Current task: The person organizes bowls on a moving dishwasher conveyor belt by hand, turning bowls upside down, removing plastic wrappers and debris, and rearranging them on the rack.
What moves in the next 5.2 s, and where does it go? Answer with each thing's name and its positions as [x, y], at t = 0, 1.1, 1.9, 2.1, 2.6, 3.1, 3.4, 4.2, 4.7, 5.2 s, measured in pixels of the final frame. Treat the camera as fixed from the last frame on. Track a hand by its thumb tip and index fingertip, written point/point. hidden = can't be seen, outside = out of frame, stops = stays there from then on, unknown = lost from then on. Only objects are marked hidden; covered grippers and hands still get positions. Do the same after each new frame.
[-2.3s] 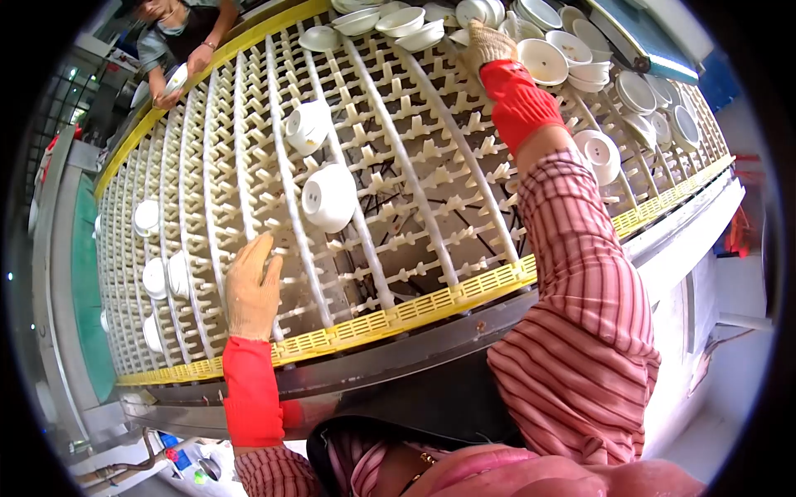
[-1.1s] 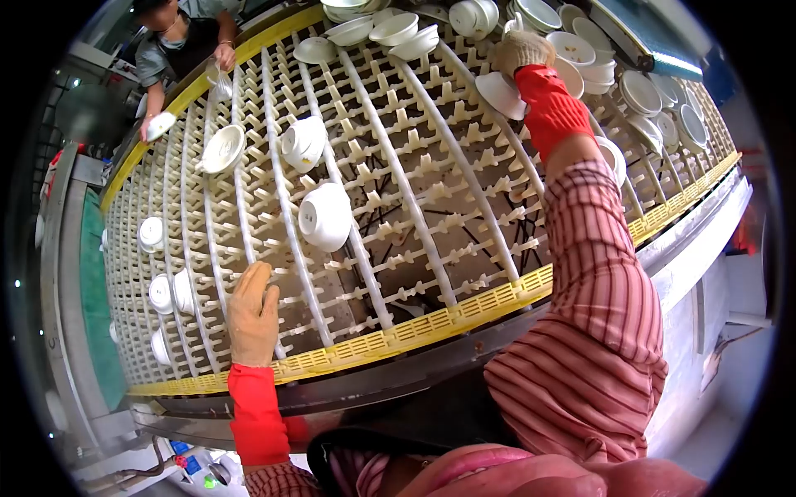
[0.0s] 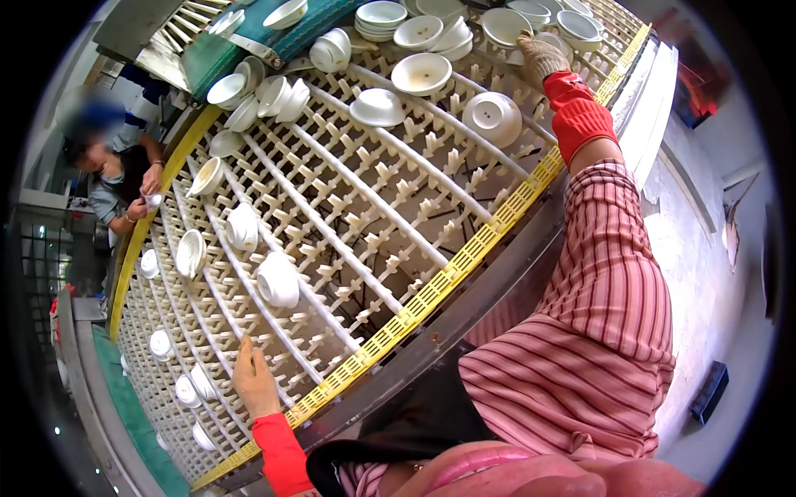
small white bowl set: [551, 48] [250, 336] [286, 318] [296, 313] [287, 320] [279, 327] [275, 347] [214, 366] [282, 331] [266, 322]
left hand: [256, 352]/[246, 338] [241, 347]/[221, 329] [293, 330]/[277, 324] [299, 328]/[280, 333] [283, 308]/[277, 320] [255, 312]/[250, 308] [243, 339]/[255, 324] [208, 361]/[192, 356] [282, 363]/[237, 350] [245, 359]/[210, 342]
right hand: [525, 61]/[523, 44] [270, 345]/[272, 310] [320, 332]/[326, 315] [319, 311]/[318, 292] [315, 338]/[322, 321] [336, 360]/[310, 356] [294, 371]/[314, 353] [254, 340]/[270, 336] [297, 349]/[272, 344] [294, 352]/[272, 335]

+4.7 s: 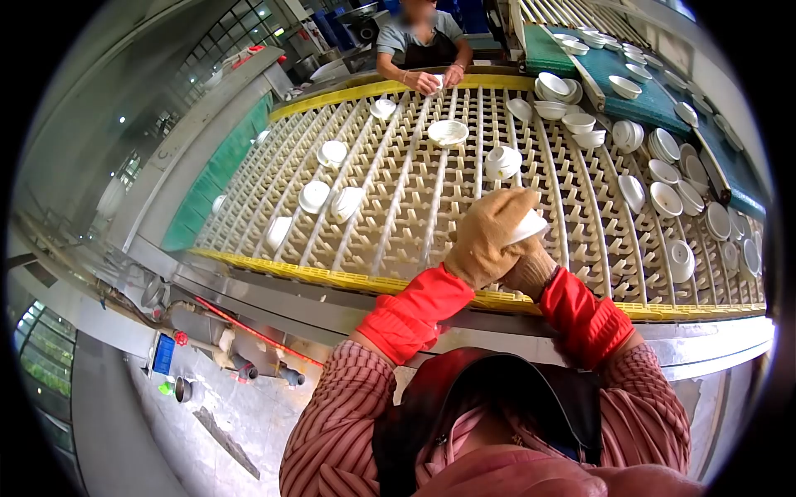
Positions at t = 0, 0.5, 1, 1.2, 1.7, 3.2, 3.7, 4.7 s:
small white bowl set: [525, 227] [517, 213] [484, 212] [472, 206] [452, 193] [512, 217] [474, 210] [484, 236]
clear plastic wrapper: [484, 208] [485, 213] [486, 218] [478, 223] [473, 215] [521, 224] [486, 220] [528, 205]
left hand: [534, 234]/[535, 195] [506, 209]/[515, 174] [478, 203]/[475, 187] [455, 210]/[455, 199] [439, 189]/[439, 162] [505, 220]/[513, 181] [463, 220]/[466, 205] [476, 223]/[488, 204]
right hand: [481, 255]/[477, 233] [474, 255]/[475, 230] [480, 239]/[473, 227] [481, 222]/[471, 223] [497, 206]/[497, 201] [478, 252]/[472, 241] [490, 231]/[482, 227] [546, 189]/[541, 188]

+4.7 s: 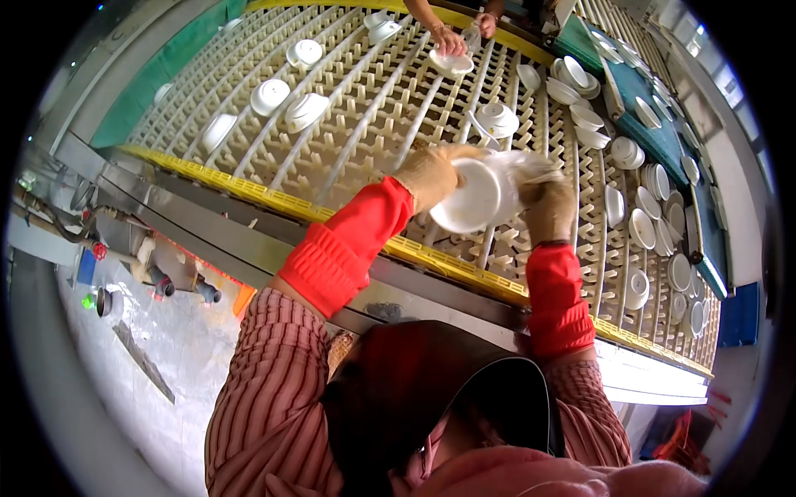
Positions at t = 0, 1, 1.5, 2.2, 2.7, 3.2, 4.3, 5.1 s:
small white bowl set: [465, 195] [333, 80] stops
clear plastic wrapper: [516, 176] [520, 191] [510, 181] [665, 270] [666, 277] [667, 283] [561, 153] [561, 153]
left hand: [458, 177]/[477, 161] [478, 126]/[478, 110] [486, 148]/[486, 130] [476, 240]/[505, 213] [475, 236]/[501, 209] [475, 235]/[507, 210] [481, 221]/[512, 202] [482, 220]/[511, 200]
right hand: [543, 170]/[536, 166] [542, 188]/[539, 186] [534, 182]/[536, 184] [674, 286]/[671, 288] [632, 433]/[626, 446] [689, 277]/[691, 269] [625, 145]/[631, 146] [629, 162]/[627, 159]

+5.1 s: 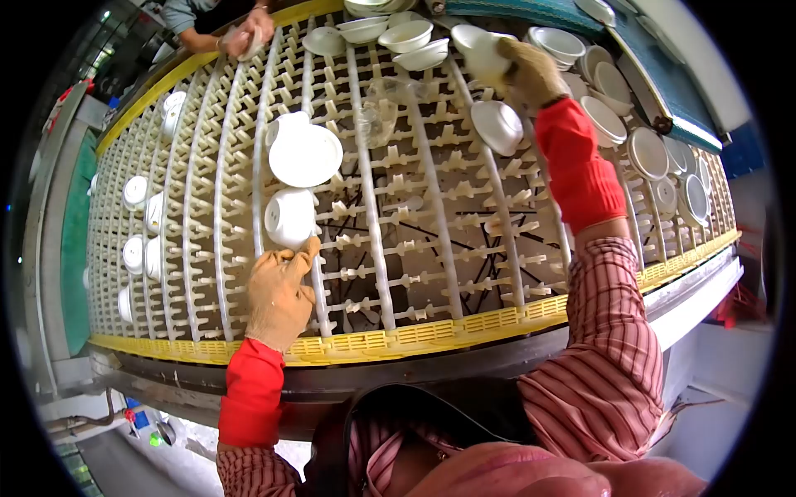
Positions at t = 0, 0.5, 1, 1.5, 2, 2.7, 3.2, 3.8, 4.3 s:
clear plastic wrapper: [383, 109] [383, 109] [383, 109] [381, 113] [378, 116] [693, 252] [617, 374] hidden hidden
small white bowl stack: [488, 60] [243, 93] stops
deep white bowl: hidden hidden hidden [348, 167] [339, 245] [352, 224] [346, 214] stops
left hand: [301, 285]/[316, 243] [301, 287]/[315, 245] [301, 286]/[315, 244] [306, 270]/[274, 235] [357, 298]/[346, 238] [352, 294]/[330, 240] [356, 289]/[344, 241] [353, 294]/[340, 244] [350, 296]/[341, 251]
right hand: [491, 50]/[488, 49] [456, 65]/[475, 43] [489, 73]/[484, 61] [337, 167]/[314, 133] [378, 132]/[380, 114] [679, 257]/[689, 232] [629, 375]/[643, 377] [542, 159]/[569, 101] [404, 64]/[398, 38]

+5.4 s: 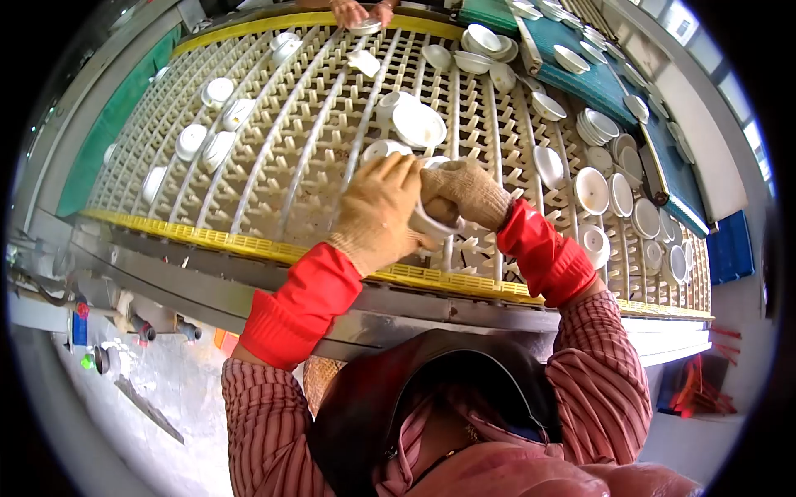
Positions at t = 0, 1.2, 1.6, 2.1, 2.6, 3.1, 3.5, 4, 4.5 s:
small white bowl stack: [363, 62] [363, 62] [366, 63] [371, 66] [317, 157] [328, 146] [313, 156] [295, 171] hidden
white bowl: [433, 211] [248, 150] [237, 142] stops
wide white bowl: [435, 221] [407, 197] stops
left hand: [431, 232]/[410, 162] [252, 119]/[231, 111] [358, 67]/[352, 63] [353, 60]/[357, 56] [301, 139]/[313, 130] [257, 175]/[261, 153] [270, 171]/[282, 150] [280, 179]/[280, 160] [289, 161]/[279, 167]
right hand: [420, 204]/[418, 185] [541, 241]/[552, 227] [534, 244]/[554, 224] [535, 241]/[554, 223] [461, 193]/[480, 152] [328, 141]/[340, 140] [263, 187]/[260, 157] [301, 190]/[316, 180] [293, 191]/[305, 187]

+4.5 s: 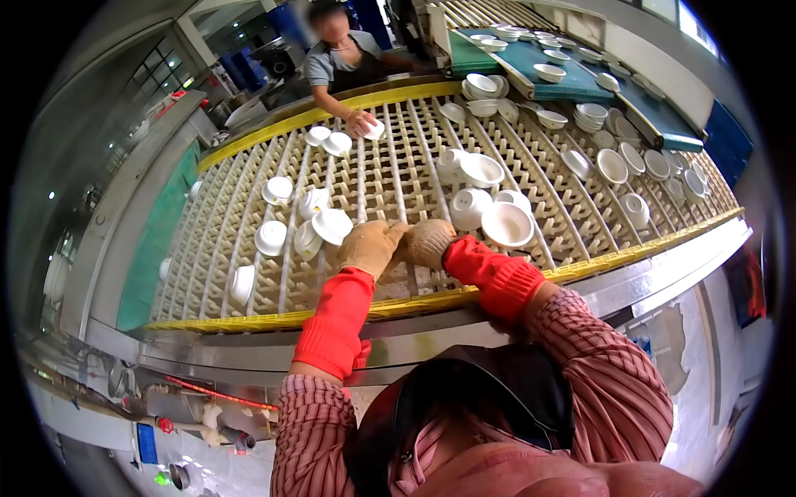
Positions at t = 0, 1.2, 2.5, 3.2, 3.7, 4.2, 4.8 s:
shallow white bowl: [481, 169] [481, 169] [481, 169] [481, 169] [485, 168] [404, 200] [378, 221]
small white bowl stack: hidden hidden [404, 206] [346, 175] stops
crumpled plastic wrapper: hidden hidden [405, 253] [404, 234] [537, 182] [553, 179] [555, 172]
left hand: [403, 224]/[387, 235] [401, 224]/[389, 234] [399, 198]/[398, 180] [388, 184]/[381, 181] [486, 187]/[486, 183] [403, 201]/[407, 173] [502, 249]/[506, 237]
right hand: [404, 253]/[410, 249] [400, 249]/[406, 243] [406, 271]/[398, 257] [406, 244]/[407, 248] [524, 203]/[531, 198] [544, 196]/[547, 191] [561, 175]/[543, 181]

